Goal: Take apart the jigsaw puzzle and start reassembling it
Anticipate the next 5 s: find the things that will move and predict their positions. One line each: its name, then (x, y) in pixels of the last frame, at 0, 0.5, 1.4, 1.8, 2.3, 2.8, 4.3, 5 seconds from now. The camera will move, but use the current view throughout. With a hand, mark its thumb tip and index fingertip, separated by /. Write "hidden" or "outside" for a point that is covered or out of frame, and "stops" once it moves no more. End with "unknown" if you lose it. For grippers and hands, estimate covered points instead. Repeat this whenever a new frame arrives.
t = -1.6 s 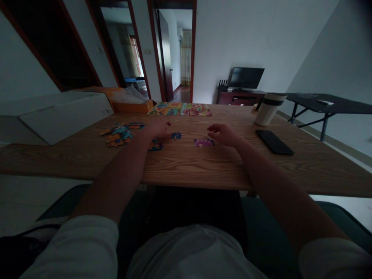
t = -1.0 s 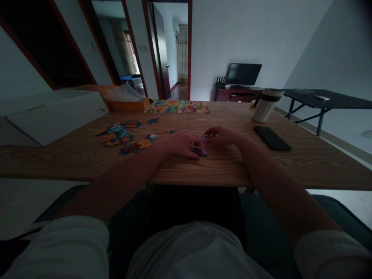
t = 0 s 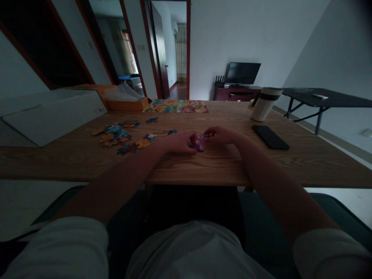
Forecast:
purple puzzle piece with dark edge: (198, 146) (204, 145) (211, 159) (208, 158) stops
teal and pink puzzle piece: hidden hidden hidden hidden hidden hidden (141, 131) (173, 125)
left hand: (196, 153)/(194, 144) (204, 153)/(203, 143) (206, 160)/(214, 155) (149, 136)/(145, 133) (155, 140)/(153, 137) unknown

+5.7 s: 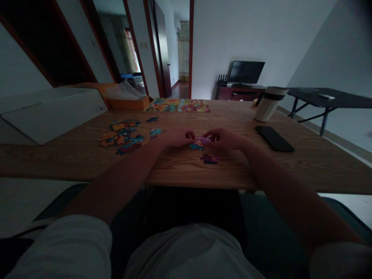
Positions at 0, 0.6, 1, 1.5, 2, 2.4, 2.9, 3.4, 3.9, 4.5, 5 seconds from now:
purple puzzle piece with dark edge: (209, 159) (209, 159) (209, 159) (209, 159) (211, 160) (210, 161) (211, 160) (209, 137) (209, 145) stops
left hand: (196, 142)/(195, 142) (195, 152)/(195, 146) (194, 151)/(192, 151) (201, 158)/(202, 152) (206, 165)/(204, 160) (205, 165)/(206, 158) (207, 163)/(208, 153) (209, 142)/(205, 141) (201, 147)/(203, 142) (200, 151)/(204, 146) (201, 151)/(208, 147)
right hand: (205, 146)/(202, 141) (203, 153)/(202, 150) (203, 152)/(200, 152) (213, 143)/(211, 140) (214, 149)/(213, 151) (214, 148)/(212, 148) (215, 146)/(211, 147) (211, 136)/(212, 141) (211, 142)/(208, 142) (208, 148)/(206, 145) (208, 155)/(206, 147)

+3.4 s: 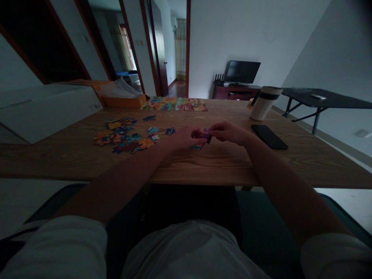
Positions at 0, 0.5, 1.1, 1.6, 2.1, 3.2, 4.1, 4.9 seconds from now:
purple puzzle piece with dark edge: (206, 136) (206, 144) stops
dark blue puzzle piece: (170, 131) (170, 131) (170, 131) (170, 131) (170, 131) (170, 131) (175, 132) (184, 136)
left hand: (206, 141)/(202, 139) (198, 145)/(200, 141) (198, 149)/(201, 145) (199, 149)/(205, 145) (199, 149)/(205, 147) (158, 108)/(159, 107) (178, 138)/(181, 129) (188, 139)/(190, 135)
right hand: (207, 134)/(209, 140) (208, 140)/(205, 141) (205, 147)/(203, 143) (205, 153)/(203, 145) (205, 152)/(206, 148) (196, 154)/(192, 138) (204, 151)/(197, 141) (204, 151)/(198, 142)

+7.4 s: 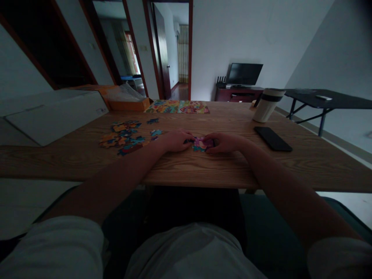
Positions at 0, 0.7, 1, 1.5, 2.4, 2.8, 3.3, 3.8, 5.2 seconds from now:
dark blue puzzle piece: (188, 140) (188, 141) (189, 141) (188, 138) (187, 138) (186, 136) (187, 139) (189, 138) (197, 134)
left hand: (192, 144)/(195, 142) (192, 144)/(196, 141) (192, 144)/(197, 141) (193, 143)/(194, 134) (193, 144)/(191, 133) (190, 144)/(187, 135) (186, 134)/(184, 134) (185, 134)/(184, 134) (202, 132)/(204, 129)

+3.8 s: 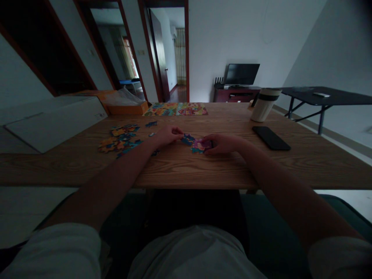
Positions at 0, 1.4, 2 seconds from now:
dark blue puzzle piece: (188, 139) (196, 136) (196, 136)
left hand: (184, 136)/(183, 136) (200, 133)/(203, 130) (196, 140)/(198, 138)

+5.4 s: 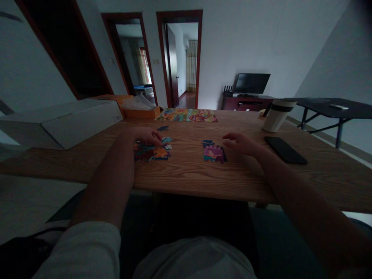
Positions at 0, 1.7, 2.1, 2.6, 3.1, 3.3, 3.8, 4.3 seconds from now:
dark teal puzzle piece: hidden hidden hidden (154, 131) (155, 129) (156, 129) (210, 134) (221, 138)
right hand: (225, 142)/(221, 140) (222, 147)/(220, 145) (222, 147)/(221, 145) (222, 147)/(220, 146) (222, 148)/(220, 146) (222, 148)/(220, 146) (218, 138)/(213, 138) (221, 133)/(222, 132)

